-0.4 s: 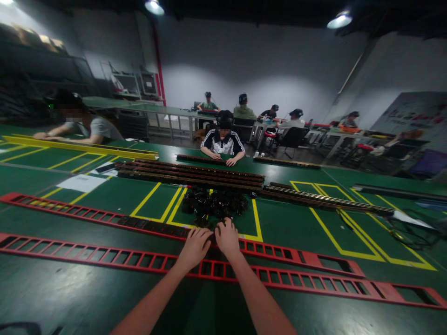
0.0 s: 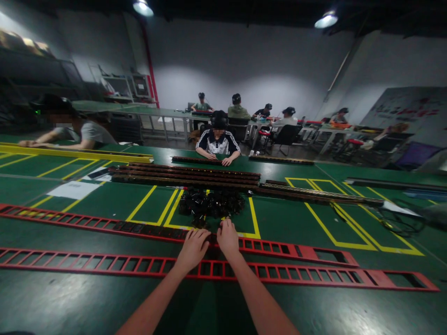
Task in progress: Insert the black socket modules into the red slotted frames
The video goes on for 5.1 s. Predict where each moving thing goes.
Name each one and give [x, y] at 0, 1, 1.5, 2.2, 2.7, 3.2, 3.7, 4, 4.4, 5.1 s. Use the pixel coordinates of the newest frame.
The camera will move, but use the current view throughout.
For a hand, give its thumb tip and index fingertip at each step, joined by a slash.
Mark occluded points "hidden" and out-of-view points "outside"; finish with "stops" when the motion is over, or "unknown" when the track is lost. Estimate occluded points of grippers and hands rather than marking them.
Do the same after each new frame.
black socket module: hidden [222, 222] [222, 224] [229, 231] [229, 231] [229, 232] [230, 231] [226, 231] [218, 235] [217, 237]
left hand: [206, 242]/[212, 234] [206, 242]/[212, 234] [206, 242]/[212, 234] [206, 242]/[212, 234] [206, 242]/[212, 234] [206, 242]/[212, 233] [206, 242]/[212, 234] [206, 242]/[212, 234] [208, 246]/[216, 237] [207, 249]/[218, 244]
right hand: [222, 229]/[220, 227] [222, 229]/[222, 226] [225, 226]/[220, 220] [227, 231]/[226, 227] [226, 233]/[225, 227] [225, 233]/[224, 228] [228, 229]/[225, 226] [223, 233]/[224, 224] [222, 240]/[216, 231] [224, 239]/[218, 236]

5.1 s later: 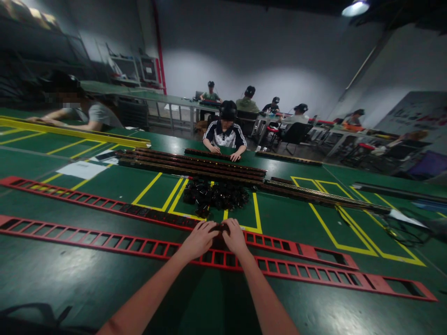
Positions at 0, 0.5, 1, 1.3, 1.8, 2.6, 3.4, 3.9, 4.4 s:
black socket module: hidden hidden hidden hidden hidden hidden [200, 205] [202, 205] [224, 220]
left hand: [209, 238]/[220, 235] [208, 238]/[220, 233] [208, 237]/[219, 232] [208, 237]/[219, 232] [210, 238]/[219, 232] [202, 207]/[203, 198] [200, 206]/[204, 202] [204, 208]/[208, 202] [219, 223]/[227, 214]
right hand: [227, 231]/[220, 226] [227, 231]/[224, 225] [226, 235]/[219, 230] [225, 235]/[219, 231] [226, 229]/[220, 227] [226, 228]/[221, 227] [225, 228]/[221, 227] [226, 228]/[222, 227] [228, 229]/[228, 213]

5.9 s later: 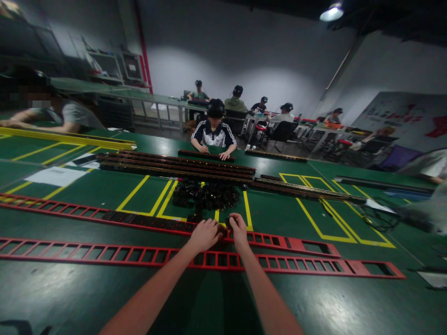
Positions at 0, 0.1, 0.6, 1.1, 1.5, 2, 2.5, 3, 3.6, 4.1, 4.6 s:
black socket module: hidden hidden hidden hidden hidden hidden hidden [194, 204] [198, 212] [218, 226] [222, 228]
left hand: [222, 233]/[219, 229] [222, 234]/[220, 229] [221, 235]/[218, 231] [221, 234]/[219, 230] [221, 234]/[219, 230] [220, 234]/[219, 230] [218, 227]/[219, 227] [196, 210]/[197, 208] [200, 213]/[202, 208] [215, 230]/[223, 222] [216, 231]/[224, 225]
right hand: [231, 218]/[231, 215] [229, 219]/[230, 216] [231, 220]/[227, 218] [231, 221]/[227, 224] [231, 222]/[227, 225] [230, 222]/[229, 218] [230, 221]/[228, 219] [230, 226]/[228, 214] [223, 227]/[221, 217] [223, 227]/[221, 220] [223, 227]/[221, 224]

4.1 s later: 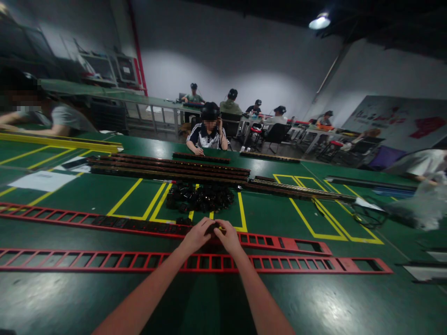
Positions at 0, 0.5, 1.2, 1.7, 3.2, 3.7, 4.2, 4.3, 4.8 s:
right hand: [217, 229]/[215, 222] [217, 229]/[216, 227] [220, 226]/[217, 228] [215, 229]/[215, 229] [216, 227]/[214, 230] [216, 229]/[214, 229] [216, 230]/[215, 230] [217, 230]/[216, 231] [218, 231]/[218, 234]

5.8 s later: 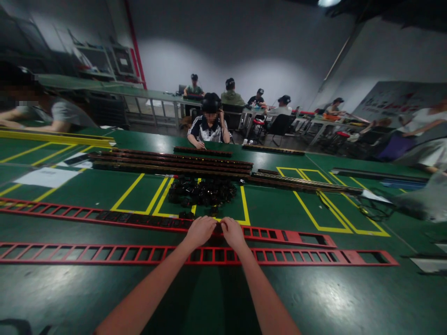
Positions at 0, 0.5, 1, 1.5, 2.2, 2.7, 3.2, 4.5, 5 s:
black socket module: hidden hidden hidden hidden [198, 212] [199, 212] [198, 213] [221, 222] [224, 223]
left hand: [214, 224]/[216, 225] [214, 224]/[216, 225] [200, 214]/[203, 208] [197, 214]/[198, 208] [200, 212]/[199, 211] [202, 214]/[200, 209] [199, 214]/[197, 210] [221, 223]/[221, 219] [216, 227]/[226, 215]
right hand: [223, 223]/[220, 225] [223, 223]/[220, 225] [224, 223]/[220, 225] [224, 223]/[220, 226] [224, 223]/[220, 226] [223, 223]/[220, 226] [223, 223]/[220, 225] [227, 227]/[221, 215] [224, 227]/[222, 212]

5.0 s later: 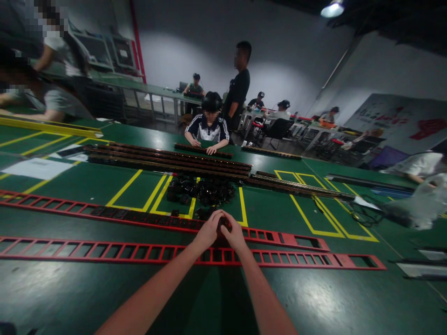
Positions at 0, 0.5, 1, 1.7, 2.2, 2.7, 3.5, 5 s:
left hand: [215, 227]/[225, 215] [222, 228]/[226, 218] [222, 231]/[225, 227] [223, 232]/[225, 229] [222, 233]/[226, 228] [223, 231]/[225, 227] [225, 232]/[226, 227] [193, 202]/[194, 199]
right hand: [222, 227]/[221, 212] [231, 223]/[227, 215] [231, 230]/[227, 219] [233, 234]/[227, 225] [233, 235]/[227, 226] [232, 234]/[226, 226] [233, 227]/[228, 226] [231, 228]/[228, 226]

